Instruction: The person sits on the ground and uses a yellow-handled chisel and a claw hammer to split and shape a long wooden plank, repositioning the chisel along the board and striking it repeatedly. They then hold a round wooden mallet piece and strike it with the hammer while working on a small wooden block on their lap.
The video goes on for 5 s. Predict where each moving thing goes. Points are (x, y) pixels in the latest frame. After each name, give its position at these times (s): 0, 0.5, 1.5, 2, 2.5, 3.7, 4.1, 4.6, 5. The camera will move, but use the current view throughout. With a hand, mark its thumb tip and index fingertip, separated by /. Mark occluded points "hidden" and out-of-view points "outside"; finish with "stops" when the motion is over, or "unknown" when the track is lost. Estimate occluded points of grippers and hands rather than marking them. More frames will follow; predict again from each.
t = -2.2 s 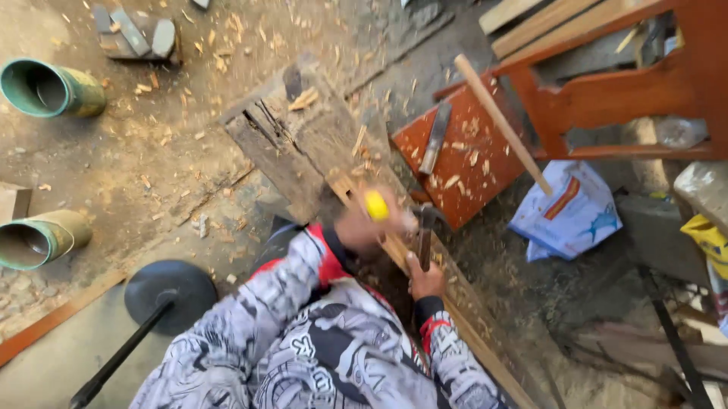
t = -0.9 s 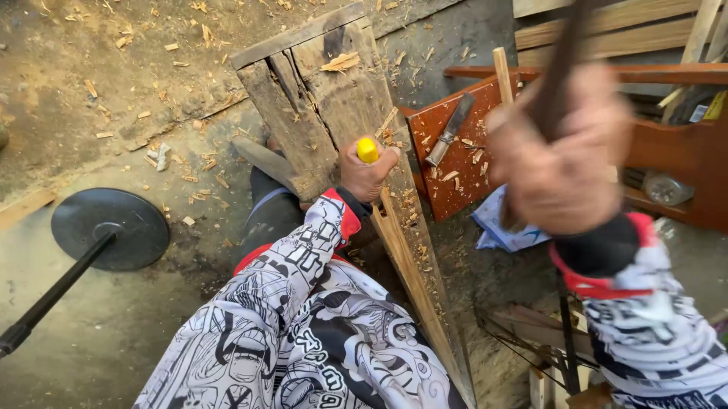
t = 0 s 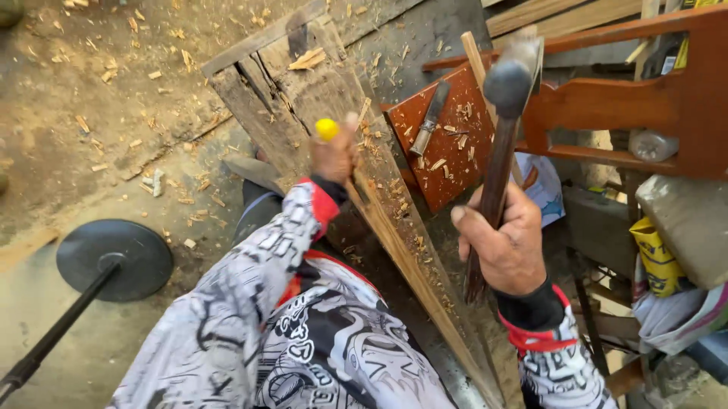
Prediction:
yellow-handled chisel: (328, 132) (338, 144) (349, 162) (350, 161) (339, 157) (282, 139) (260, 111) (297, 132) (399, 266)
claw hammer: (502, 148) (479, 181) (487, 74) (529, 30) (435, 218) (419, 286) (407, 271) (416, 268) (410, 250)
left hand: (354, 128)/(354, 143) (364, 135)/(352, 154) (377, 160)/(364, 172) (378, 161)/(366, 173) (365, 161)/(354, 164) (313, 158)/(304, 136) (295, 134)/(286, 113) (307, 106)/(306, 101) (410, 271)/(398, 258)
right hand: (456, 211)/(471, 213) (446, 239)/(460, 240) (449, 160)/(476, 153) (442, 110)/(460, 107) (430, 254)/(437, 243) (412, 316)/(423, 305) (402, 303)/(412, 293) (408, 300)/(414, 285) (397, 272)/(411, 270)

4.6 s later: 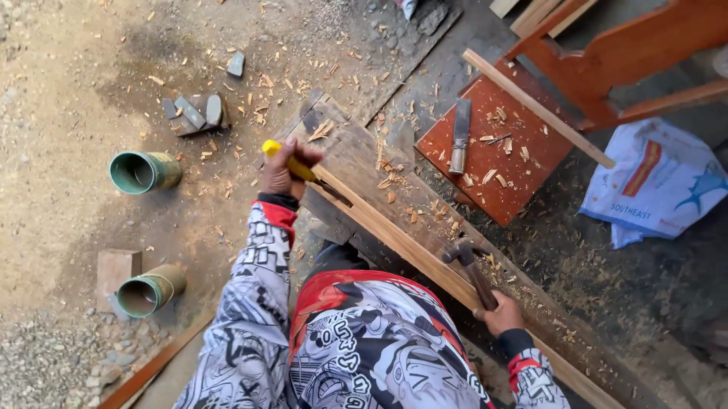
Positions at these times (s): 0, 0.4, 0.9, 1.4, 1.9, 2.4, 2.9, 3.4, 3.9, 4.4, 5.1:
yellow-handled chisel: (293, 165) (403, 257) (286, 152) (286, 152) (286, 154) (292, 153) (291, 151) (292, 158) (336, 208) (394, 238) (390, 234)
claw hammer: (475, 275) (457, 254) (439, 218) (338, 127) (277, 130) (294, 52) (283, 35) (393, 186) (398, 200) (388, 180) (489, 274)
left hand: (293, 142)/(296, 140) (415, 261)/(399, 250) (306, 134)/(304, 153) (306, 139)/(304, 150) (306, 138)/(301, 148) (312, 142)/(309, 153) (312, 141)/(307, 153) (306, 145)/(302, 153) (348, 185)/(340, 197) (418, 223)/(389, 224) (414, 235)/(392, 233)
right hand: (474, 311)/(479, 294) (448, 280)/(464, 275) (425, 254)/(439, 254) (348, 171)/(365, 152) (320, 134)/(322, 114) (311, 94)/(314, 77) (303, 82)/(309, 70) (379, 225)/(393, 221) (375, 234)/(398, 235) (375, 223)/(394, 224) (445, 285)/(453, 289)

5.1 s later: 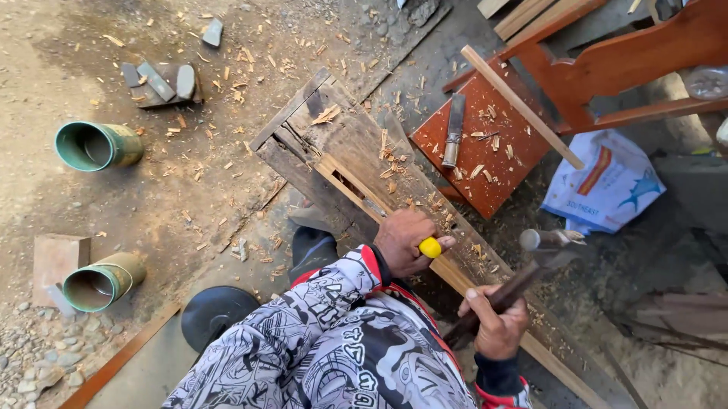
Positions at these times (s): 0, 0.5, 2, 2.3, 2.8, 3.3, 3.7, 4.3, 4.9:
yellow-handled chisel: (425, 244) (424, 254) (415, 243) (321, 174) (425, 273) (416, 257) (413, 249) (329, 179) (329, 165)
claw hammer: (518, 282) (498, 339) (552, 368) (528, 360) (517, 346) (533, 403) (546, 403) (504, 302) (500, 349)
left hand: (451, 245)/(428, 243) (445, 246)/(420, 245) (424, 246)/(409, 238) (350, 175)/(339, 176) (447, 275)/(419, 267) (434, 257)/(412, 254) (433, 253)/(413, 249) (357, 189)/(347, 191) (360, 170)/(349, 183)
right hand: (474, 292)/(481, 295) (476, 335)/(462, 325) (555, 393)/(514, 370) (522, 372)/(493, 354) (503, 357)/(478, 342) (507, 381)/(491, 359) outside/(608, 382) (497, 325)/(476, 329) (464, 344)/(465, 357)

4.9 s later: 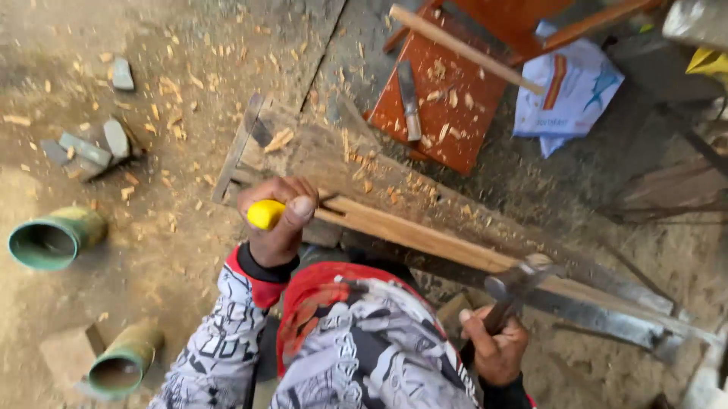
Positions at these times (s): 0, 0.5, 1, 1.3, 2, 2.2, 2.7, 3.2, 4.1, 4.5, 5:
yellow-handled chisel: (270, 214) (315, 221) (326, 223) (336, 225) (332, 215) (331, 223) (337, 221) (343, 219) (410, 281) (401, 285) (369, 230)
claw hammer: (504, 307) (473, 279) (462, 273) (442, 240) (425, 251) (366, 230) (371, 225) (492, 284) (505, 347) (486, 347) (435, 290)
left hand: (301, 208)/(299, 220) (348, 217)/(334, 227) (360, 217)/(344, 226) (364, 219)/(350, 224) (348, 217)/(339, 215) (353, 218)/(353, 207) (348, 214)/(343, 209) (355, 215)/(337, 217) (436, 293)/(422, 283) (427, 295)/(408, 285) (417, 280)/(408, 267)
right hand: (470, 314)/(476, 326) (444, 303)/(455, 313) (437, 299)/(449, 302) (451, 282)/(442, 261) (418, 287)/(413, 265) (390, 259)/(403, 253) (394, 264)/(400, 266) (468, 314)/(474, 320) (484, 357)/(486, 344) (472, 367)/(472, 340) (435, 317)/(454, 318)

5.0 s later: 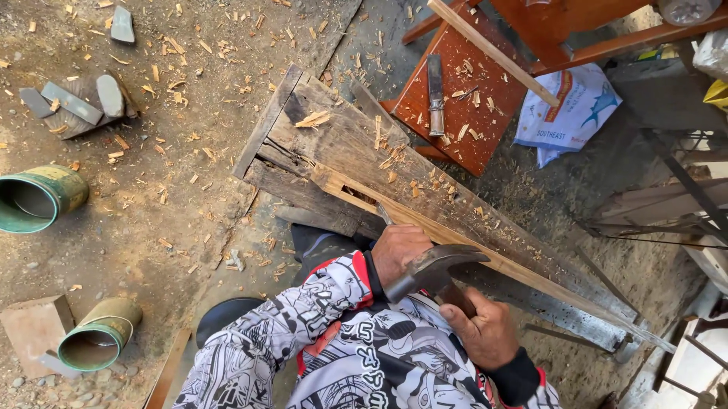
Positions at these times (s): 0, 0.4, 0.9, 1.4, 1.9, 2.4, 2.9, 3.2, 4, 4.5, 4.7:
yellow-handled chisel: (387, 219) (415, 260) (395, 236) (376, 211) (306, 166) (284, 163) (285, 162) (287, 165) (293, 156) (371, 190) (302, 162)
claw hammer: (444, 284) (451, 286) (434, 273) (515, 277) (524, 238) (460, 185) (259, 53) (283, 147) (291, 125) (408, 116) (439, 169)
left hand: (432, 274)/(424, 260) (434, 260)/(423, 249) (420, 253)/(415, 240) (394, 196)/(378, 203) (329, 144)/(318, 159) (304, 142)/(299, 156) (303, 139)/(301, 154) (301, 141)/(298, 151) (303, 135)/(307, 153) (376, 162)/(366, 182) (326, 143)/(330, 164)
right hand: (444, 311)/(458, 312) (456, 309)/(465, 310) (438, 290)/(447, 291) (500, 297)/(499, 309) (506, 263)/(518, 268) (467, 221)/(482, 210) (300, 105)/(315, 68) (332, 140)/(326, 122) (329, 124)/(321, 104) (424, 162)/(426, 150) (434, 207)/(448, 198)

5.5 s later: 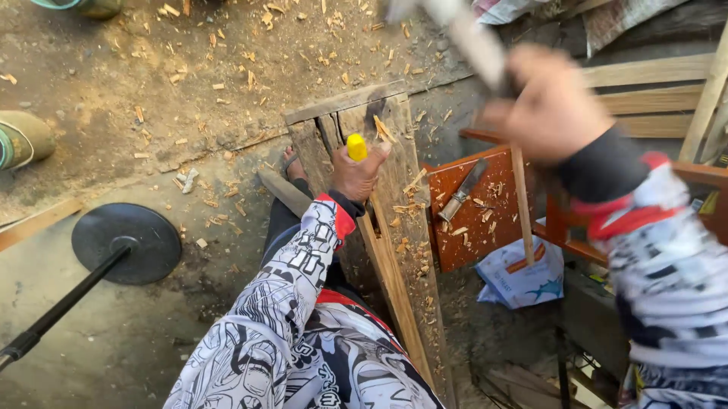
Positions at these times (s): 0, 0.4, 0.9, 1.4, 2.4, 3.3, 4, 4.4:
yellow-handled chisel: (357, 149) (360, 153) (354, 158) (373, 186) (392, 210) (407, 197) (388, 255) (375, 231)
claw hammer: (475, 48) (384, 140) (383, 159) (411, 266) (429, 290) (412, 322) (402, 296) (398, 294)
left hand: (385, 147)/(374, 165) (389, 147)/(383, 152) (379, 144)/(375, 136) (397, 175)/(384, 188) (425, 218)/(403, 217) (430, 217)/(414, 214) (396, 279)/(396, 265) (382, 250)/(384, 239)
right hand: (488, 122)/(497, 104) (438, 165)/(437, 152) (412, 204)/(419, 188) (382, 286)/(398, 286) (404, 309)/(411, 308) (379, 329)/(389, 336) (394, 328)/(398, 316) (391, 320)/(387, 310)

